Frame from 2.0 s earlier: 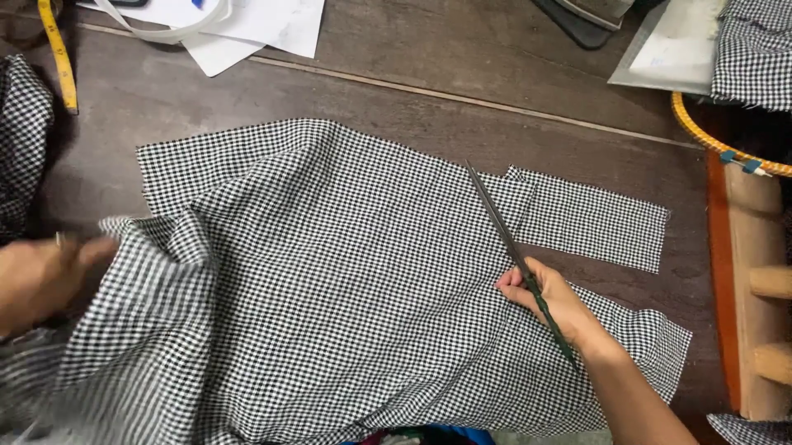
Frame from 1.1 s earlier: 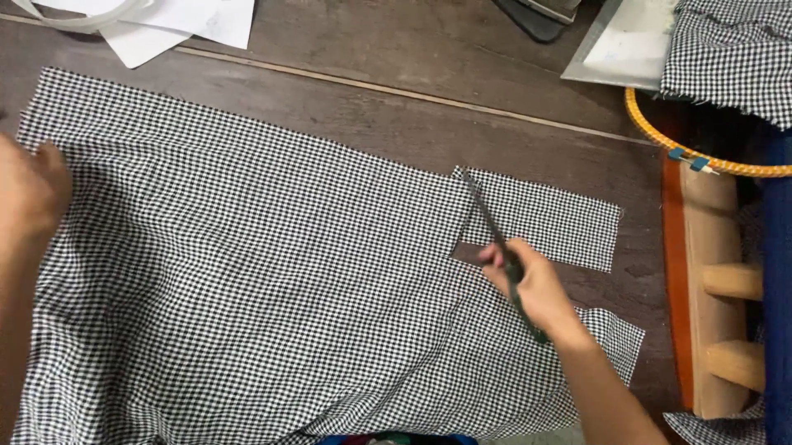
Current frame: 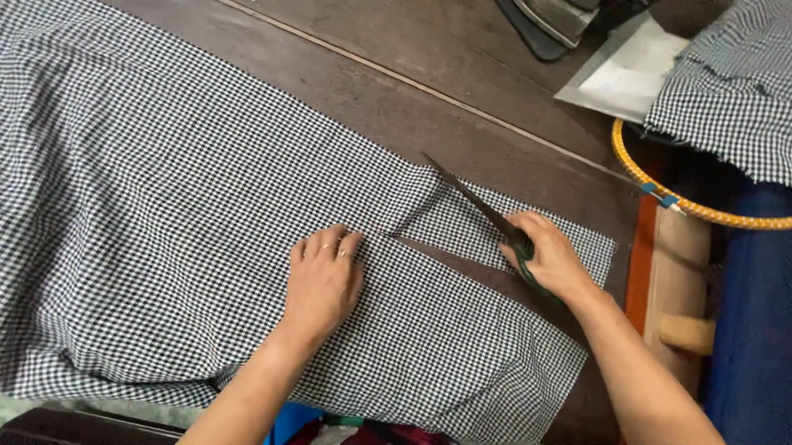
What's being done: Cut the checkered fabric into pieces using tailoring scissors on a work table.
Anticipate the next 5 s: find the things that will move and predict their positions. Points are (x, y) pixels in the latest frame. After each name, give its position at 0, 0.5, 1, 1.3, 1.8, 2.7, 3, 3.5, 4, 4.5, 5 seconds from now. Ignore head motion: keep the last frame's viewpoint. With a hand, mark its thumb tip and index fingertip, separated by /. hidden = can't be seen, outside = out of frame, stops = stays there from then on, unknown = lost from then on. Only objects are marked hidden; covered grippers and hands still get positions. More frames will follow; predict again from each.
green-handled tailoring scissors: (502, 226) (513, 271) (516, 285) (483, 274) (447, 267) (449, 268) (450, 267) (436, 262) (430, 258) (429, 256) (408, 244)
left hand: (359, 271)/(359, 239) (397, 294)/(380, 274) (384, 277)/(384, 281) (384, 275)/(383, 279) (383, 280)/(383, 283) stops
right hand: (500, 253)/(508, 236) (513, 295)/(516, 286) (526, 302)/(511, 296) (489, 291)/(479, 276) (445, 282)/(451, 297) (442, 282)/(458, 299) (442, 283)/(462, 297) (430, 278)/(441, 293) (421, 271)/(432, 288) (420, 271)/(432, 287) (400, 259)/(419, 274)

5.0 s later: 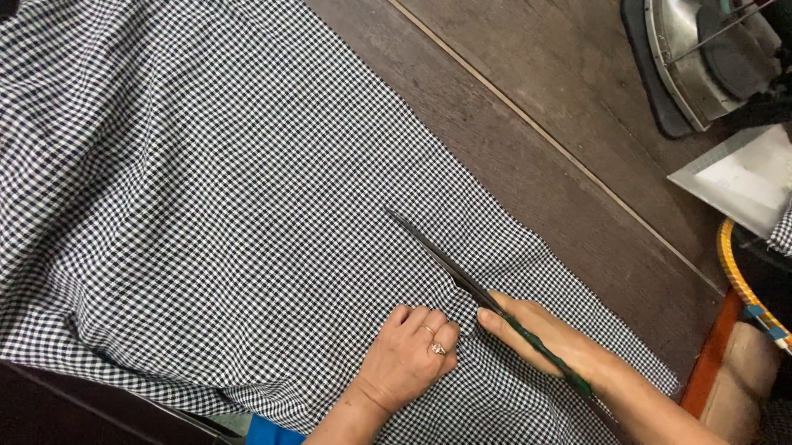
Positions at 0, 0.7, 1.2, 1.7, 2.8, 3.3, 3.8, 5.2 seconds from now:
green-handled tailoring scissors: (485, 298) (481, 299) (484, 298) (470, 285) (459, 270) (450, 264) (453, 261) (409, 224)
black-and-white checkered fabric panel: (293, 242) (289, 246) (293, 241) (290, 244) (285, 250) (276, 256) (277, 256) (233, 262)
left hand: (450, 335)/(447, 336) (345, 234)/(358, 187) (346, 236)/(361, 188) (345, 236)/(359, 185) (348, 229)/(337, 166) (346, 228)/(334, 165) (348, 228)/(330, 165) (286, 158)/(272, 100)
right hand: (475, 314)/(487, 335) (477, 316)/(476, 334) (476, 317)/(492, 334) (460, 302)/(469, 323) (447, 284)/(440, 303) (437, 278)/(450, 301) (441, 277)/(437, 297) (392, 234)/(386, 264)

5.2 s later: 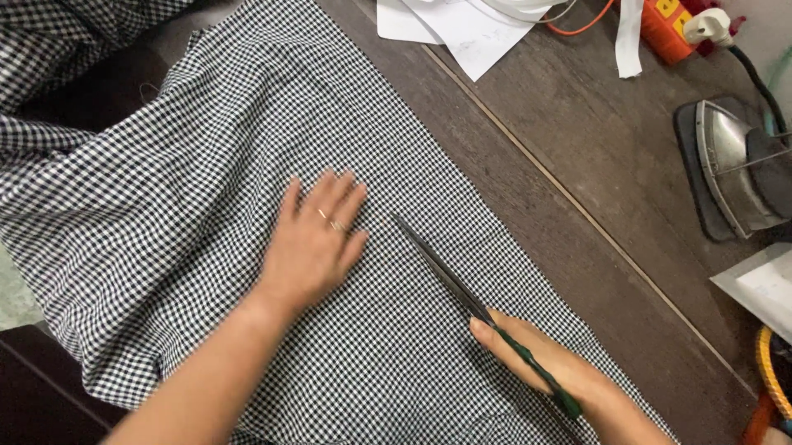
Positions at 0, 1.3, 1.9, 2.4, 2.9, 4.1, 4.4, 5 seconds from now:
green-handled tailoring scissors: (481, 313) (472, 298) (447, 270) (441, 259) (445, 269) (428, 249) (414, 235) (411, 233)
black-and-white checkered fabric panel: (316, 328) (314, 299) (308, 297) (308, 297) (307, 297) (301, 299) stops
left hand: (373, 236)/(367, 183) (354, 220)/(348, 155) (356, 218)/(340, 150) (356, 218)/(337, 149) (356, 218)/(335, 148) (353, 213)/(322, 145) (349, 212)/(314, 144) (348, 210)/(312, 143)
right hand: (470, 324)/(452, 344) (457, 310)/(455, 333) (433, 281)/(432, 306) (454, 341)/(429, 275) (430, 276)/(414, 302) (410, 256)/(417, 286) (392, 240)/(407, 274) (389, 236)/(398, 271)

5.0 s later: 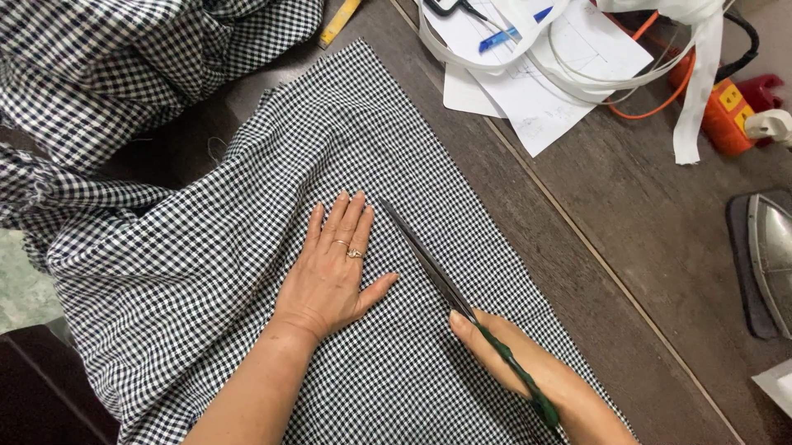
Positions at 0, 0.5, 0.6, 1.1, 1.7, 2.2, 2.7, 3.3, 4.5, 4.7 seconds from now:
green-handled tailoring scissors: (465, 310) (447, 286) (447, 286) (449, 286) (528, 291) (578, 305) (568, 320) (568, 317) (546, 328) (548, 327)
black-and-white checkered fabric panel: (339, 368) (340, 367) (340, 366) (342, 367) (347, 358) (354, 350) (344, 328) (353, 253) (374, 229) (377, 227)
left hand: (399, 276)/(370, 205) (398, 275)/(368, 203) (398, 275)/(368, 203) (398, 275)/(368, 203) (398, 271)/(378, 217) (408, 288)/(398, 285) (405, 294)/(394, 288) (406, 298)/(396, 291) unknown
right hand: (444, 314)/(447, 347) (424, 291)/(440, 326) (425, 292)/(449, 327) (427, 293)/(461, 328) (515, 313)/(539, 308) (571, 337)/(583, 332) (562, 347)/(571, 347) (560, 344)/(569, 328) (540, 356)/(550, 345) (538, 353)/(551, 348)

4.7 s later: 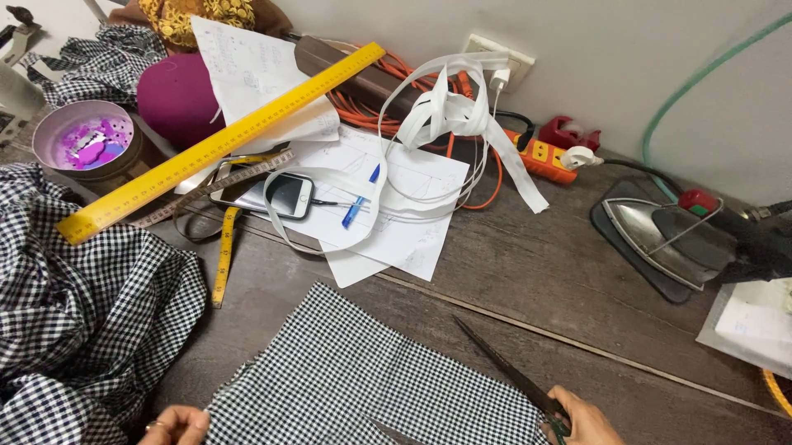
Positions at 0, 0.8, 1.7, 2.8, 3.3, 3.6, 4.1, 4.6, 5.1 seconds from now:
left hand: (202, 421)/(205, 425) (284, 328)/(271, 327) (372, 363)/(354, 301) stops

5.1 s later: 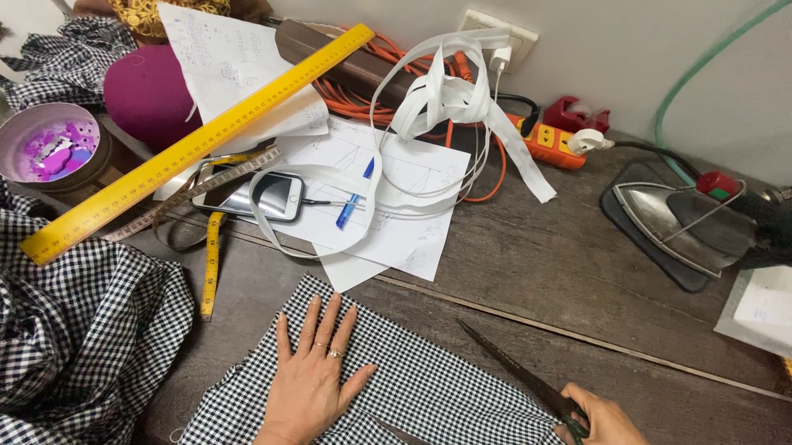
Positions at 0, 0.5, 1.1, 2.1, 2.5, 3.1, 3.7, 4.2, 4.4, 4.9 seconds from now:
green-handled tailoring scissors: (540, 387) (539, 386) (539, 385) (537, 389) (534, 390) (531, 391) (535, 387) (529, 381) (489, 428) outside
black-and-white checkered fabric panel: (349, 397) (349, 397) (349, 397) (349, 397) (349, 397) (349, 397) (349, 397) (349, 397) (325, 429) outside
left hand: (376, 369)/(354, 307) (375, 368)/(353, 307) (375, 367)/(353, 306) (374, 369)/(354, 306) (374, 369)/(355, 305) (374, 368)/(357, 305) (372, 371)/(353, 311) outside/(357, 406) outside outside
right hand: (552, 426)/(558, 400) (551, 426)/(558, 400) (552, 426)/(559, 398) (547, 428)/(552, 399) (545, 428)/(555, 407) (545, 427)/(556, 404) (547, 425)/(553, 408) (524, 408)/(550, 403) outside outside

